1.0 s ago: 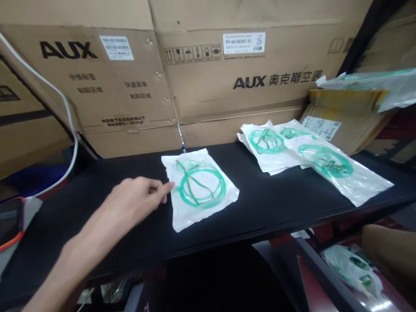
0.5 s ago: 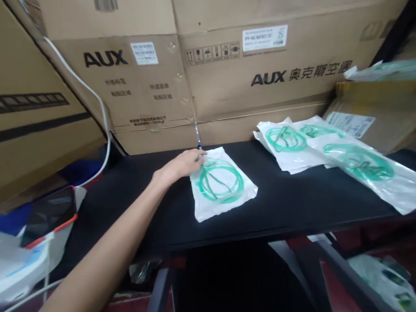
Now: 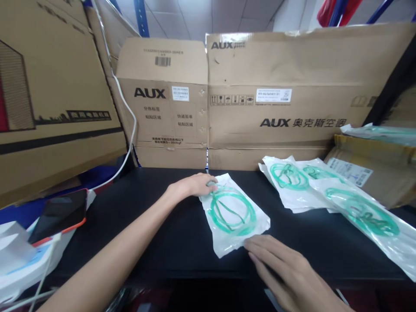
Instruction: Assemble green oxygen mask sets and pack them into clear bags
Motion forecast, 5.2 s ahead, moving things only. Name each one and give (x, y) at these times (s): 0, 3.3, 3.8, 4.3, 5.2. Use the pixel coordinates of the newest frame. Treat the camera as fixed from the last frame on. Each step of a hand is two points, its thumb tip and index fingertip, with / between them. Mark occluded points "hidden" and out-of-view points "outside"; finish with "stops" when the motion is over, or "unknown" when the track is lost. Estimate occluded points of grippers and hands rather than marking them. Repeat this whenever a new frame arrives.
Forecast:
clear white-backed mask bag: (233, 213) (235, 176) stops
coiled green tubing: hidden (204, 242) (196, 216) (184, 176) (186, 175)
translucent green oxygen mask: hidden hidden hidden (265, 244) (250, 232)
green elastic strap: hidden hidden hidden (252, 264) (239, 242)

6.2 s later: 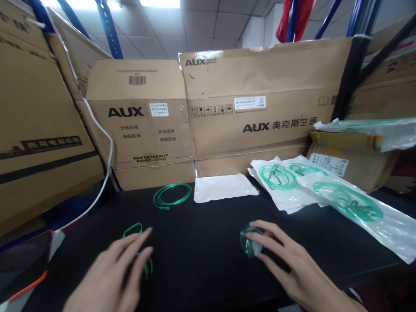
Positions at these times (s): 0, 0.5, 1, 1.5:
translucent green oxygen mask: (252, 241) (238, 246) (240, 250) (242, 251)
green elastic strap: (159, 248) (132, 252) stops
metal nose clip: hidden (229, 232) (231, 254) (233, 256)
right hand: (262, 255)/(246, 238) (250, 255)/(244, 236) (246, 260)/(233, 247) (242, 263)/(233, 238)

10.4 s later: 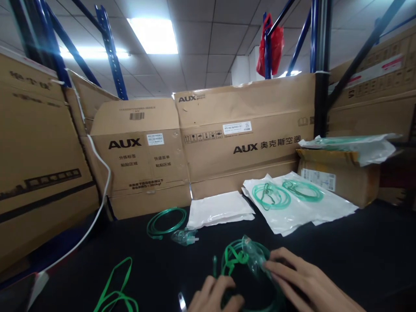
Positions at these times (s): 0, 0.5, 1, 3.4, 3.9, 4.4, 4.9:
coiled green tubing: (247, 277) (229, 273) (246, 283) (171, 223) (158, 232) stops
translucent green oxygen mask: (255, 257) (262, 261) outside (311, 254) (258, 244) (262, 276) (261, 287)
green elastic strap: (234, 257) (238, 251) (268, 278) (312, 242) (246, 261) (248, 282) (253, 297)
right hand: (285, 288)/(263, 262) (263, 280)/(245, 257) outside/(261, 292) (322, 275)/(297, 246) (260, 252)/(253, 238) (257, 291)/(249, 268) (259, 297)/(251, 279)

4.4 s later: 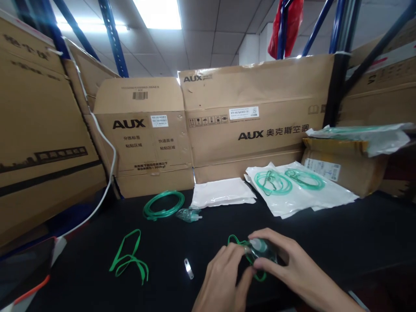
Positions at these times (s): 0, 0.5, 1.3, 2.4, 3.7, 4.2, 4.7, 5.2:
translucent green oxygen mask: (260, 250) (259, 258) (257, 244) (258, 242) (246, 248) (248, 253) (251, 250) (254, 255)
green elastic strap: (247, 254) (252, 265) (251, 268) (240, 255) (144, 247) stops
metal nose clip: hidden hidden hidden hidden hidden (237, 251) (244, 256) (247, 263)
left hand: (246, 270)/(253, 256) (245, 260)/(250, 274) (249, 268)/(257, 280) (246, 266)/(256, 268) (236, 254)/(228, 224) (236, 256)/(232, 257) (239, 260)/(244, 268) (240, 264)/(247, 263)
right hand: (254, 261)/(248, 243) (257, 265)/(250, 250) (255, 255)/(250, 242) (259, 247)/(252, 233) (263, 263)/(239, 256) (251, 261)/(243, 248) (256, 261)/(246, 248) (253, 267)/(252, 255)

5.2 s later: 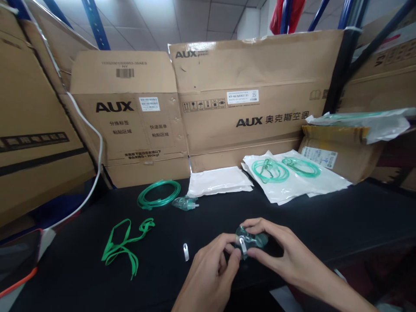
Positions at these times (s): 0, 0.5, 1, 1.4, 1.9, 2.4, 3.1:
translucent green oxygen mask: (251, 239) (251, 242) (249, 241) (243, 242) (243, 244) (246, 235) (200, 205)
metal nose clip: (243, 246) (242, 246) (242, 241) (240, 242) (243, 245) (223, 256) (190, 256)
left hand: (237, 248)/(244, 247) (232, 247)/(235, 247) (236, 249)/(244, 254) (236, 250)/(244, 259) (237, 251)/(245, 258) (210, 260)/(217, 262) (184, 206)/(187, 195)
right hand: (250, 250)/(249, 239) (251, 245)/(238, 241) (248, 243)/(235, 235) (251, 248)/(234, 240) (251, 245)/(239, 239) (246, 240)/(237, 226) (206, 214)/(199, 202)

